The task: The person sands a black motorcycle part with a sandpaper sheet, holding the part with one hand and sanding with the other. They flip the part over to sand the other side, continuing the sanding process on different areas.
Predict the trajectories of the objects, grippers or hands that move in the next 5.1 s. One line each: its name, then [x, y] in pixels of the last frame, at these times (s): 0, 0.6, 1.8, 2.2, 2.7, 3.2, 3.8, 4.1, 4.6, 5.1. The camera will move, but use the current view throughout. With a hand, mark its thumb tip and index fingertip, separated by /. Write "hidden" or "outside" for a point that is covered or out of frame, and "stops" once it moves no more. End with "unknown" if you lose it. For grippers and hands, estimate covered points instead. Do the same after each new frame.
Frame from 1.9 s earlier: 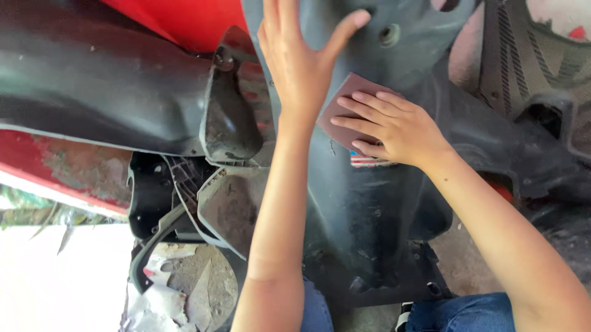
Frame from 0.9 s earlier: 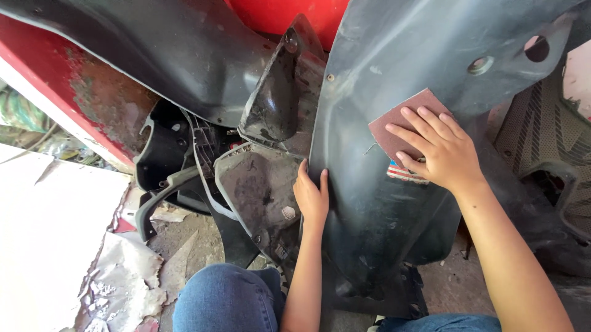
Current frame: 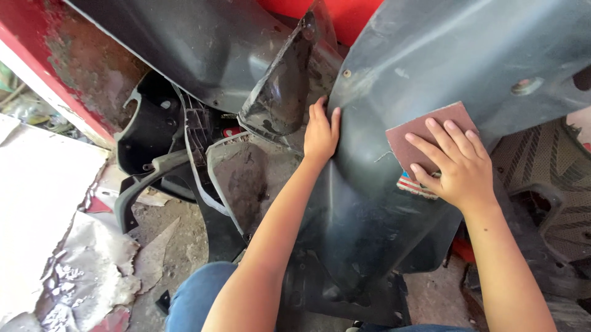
black motorcycle panel with flag sticker: [414, 173] [414, 169] [420, 170] [419, 170] [416, 171] [421, 174] [422, 174] [423, 173] [425, 175] [425, 178]
reddish-brown sandpaper sheet: [432, 140] [427, 138] [462, 15] [442, 1] [398, 40] [363, 84] [366, 91] [356, 118] [355, 136] [359, 136]
left hand: [339, 110]/[325, 99] [329, 110]/[321, 121] [331, 112]/[321, 124] [332, 112]/[321, 124] [331, 113]/[320, 124] [327, 113]/[320, 123] [320, 112]/[317, 124] [321, 112]/[319, 124] [324, 113]/[321, 125] [333, 114]/[322, 124]
right hand: [412, 161]/[412, 135] [406, 157]/[406, 128] [422, 56]/[451, 2] [412, 43]/outside [353, 78]/[376, 32] [327, 112]/[349, 80] [343, 115]/[355, 89] [341, 138]/[341, 116] [350, 157]/[344, 134] [354, 175]/[346, 145]

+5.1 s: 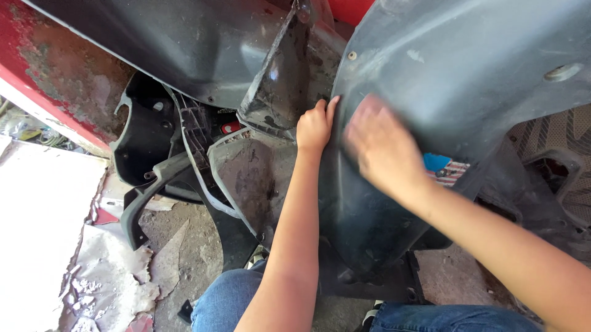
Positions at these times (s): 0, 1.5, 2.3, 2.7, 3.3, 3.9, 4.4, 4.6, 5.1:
black motorcycle panel with flag sticker: [440, 162] [420, 159] [408, 163] [404, 161] [392, 158] [384, 156] [382, 152] [383, 153] [376, 151]
reddish-brown sandpaper sheet: [368, 124] [423, 145] [394, 175] [376, 205] [429, 199] [475, 172] [495, 175] [488, 174] [480, 182]
left hand: [336, 101]/[324, 112] [331, 100]/[320, 105] [325, 102]/[315, 109] [322, 100]/[311, 108] [323, 97]/[313, 104] [322, 95]/[311, 103] [322, 94]/[310, 100] stops
right hand: [365, 167]/[354, 135] [401, 182]/[393, 149] [392, 204]/[380, 178] [381, 224]/[365, 201] [426, 224]/[407, 209] [455, 209]/[448, 193] [459, 193]/[495, 170] [471, 186]/[496, 167] [468, 184]/[490, 167]

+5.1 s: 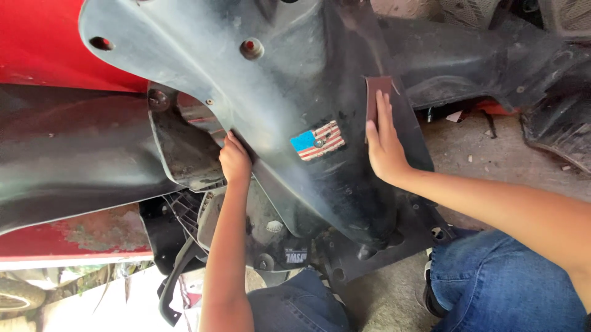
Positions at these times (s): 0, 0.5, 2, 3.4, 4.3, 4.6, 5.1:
reddish-brown sandpaper sheet: [380, 109] [355, 79] [388, 95] [410, 137] [414, 119] [412, 143] [405, 134]
right hand: [368, 119]/[381, 89] [350, 114]/[351, 75] [378, 116]/[385, 79] [405, 160]/[396, 134] [406, 144]/[404, 113] [407, 171]/[393, 144] [400, 116]/[390, 105]

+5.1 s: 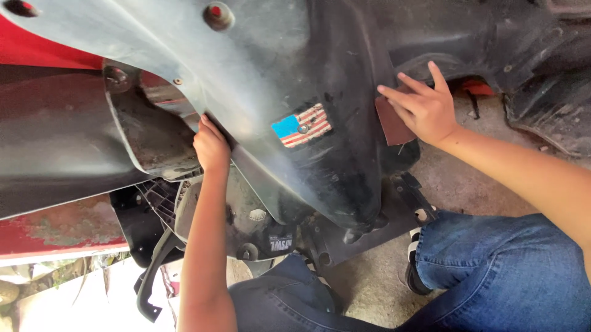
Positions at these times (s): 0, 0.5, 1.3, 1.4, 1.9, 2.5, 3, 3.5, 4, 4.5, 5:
black motorcycle panel with flag sticker: [299, 118] [307, 113] [292, 108] [267, 101] [120, 9] [86, 3] outside [79, 4] outside [37, 8] [34, 6]
reddish-brown sandpaper sheet: [397, 119] [401, 114] [396, 113] [386, 93] outside outside outside outside outside [280, 41] [291, 47]
left hand: [206, 117]/[210, 123] [208, 116]/[212, 126] [192, 114]/[200, 120] [166, 109]/[177, 114] [47, 95]/[71, 100] [131, 134]/[136, 134] [81, 132]/[71, 124] [105, 91]/[19, 86] [155, 76]/[44, 48] [155, 83]/[25, 45] [158, 86]/[21, 42]
right hand: [392, 100]/[383, 89] [394, 99]/[403, 70] [387, 96]/[401, 102] [377, 75]/[388, 79] outside outside outside outside outside [276, 64]/[258, 32] [285, 71]/[263, 42]

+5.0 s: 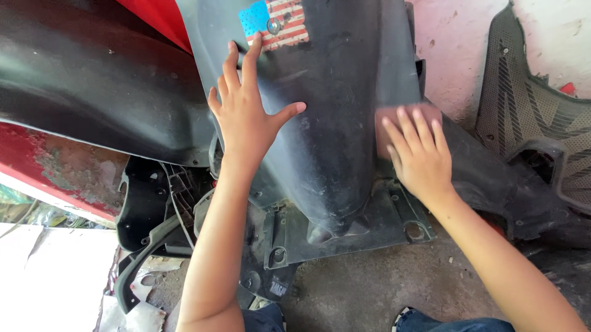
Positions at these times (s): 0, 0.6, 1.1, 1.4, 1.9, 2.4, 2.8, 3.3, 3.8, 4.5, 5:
reddish-brown sandpaper sheet: [407, 133] [400, 112] [405, 96] [412, 83] [408, 102] [399, 119] [373, 126] [369, 116] [366, 112] [356, 93] [345, 85]
right hand: [390, 145]/[388, 118] [380, 125]/[383, 91] [384, 108]/[387, 74] [392, 92]/[393, 64] [390, 118]/[387, 91] [377, 138]/[379, 107] [357, 152]/[359, 117] [347, 151]/[347, 111] [349, 130]/[356, 95] [338, 115]/[354, 73] [339, 105]/[353, 61]

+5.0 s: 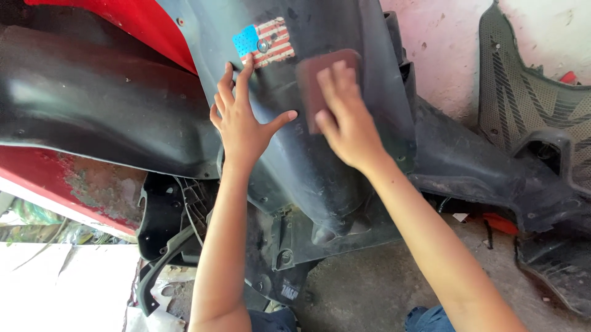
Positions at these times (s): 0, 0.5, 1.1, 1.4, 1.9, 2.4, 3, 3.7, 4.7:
reddish-brown sandpaper sheet: [329, 90] [318, 80] [350, 69] [318, 87] [340, 90] [338, 111] [309, 129] [323, 76] [342, 59]
left hand: [296, 116]/[246, 60] [296, 115]/[245, 58] [293, 115]/[248, 56] [258, 91]/[244, 60] [264, 95]/[238, 61] [285, 106]/[238, 62] [255, 92]/[243, 65] [261, 96]/[240, 64] [299, 137]/[235, 63]
right hand: [326, 109]/[334, 67] [310, 102]/[320, 57] [329, 87]/[347, 48] [300, 121]/[298, 81] [318, 120]/[322, 80] [324, 136]/[331, 97] [311, 164]/[303, 130] [312, 104]/[317, 64] [321, 85]/[333, 53]

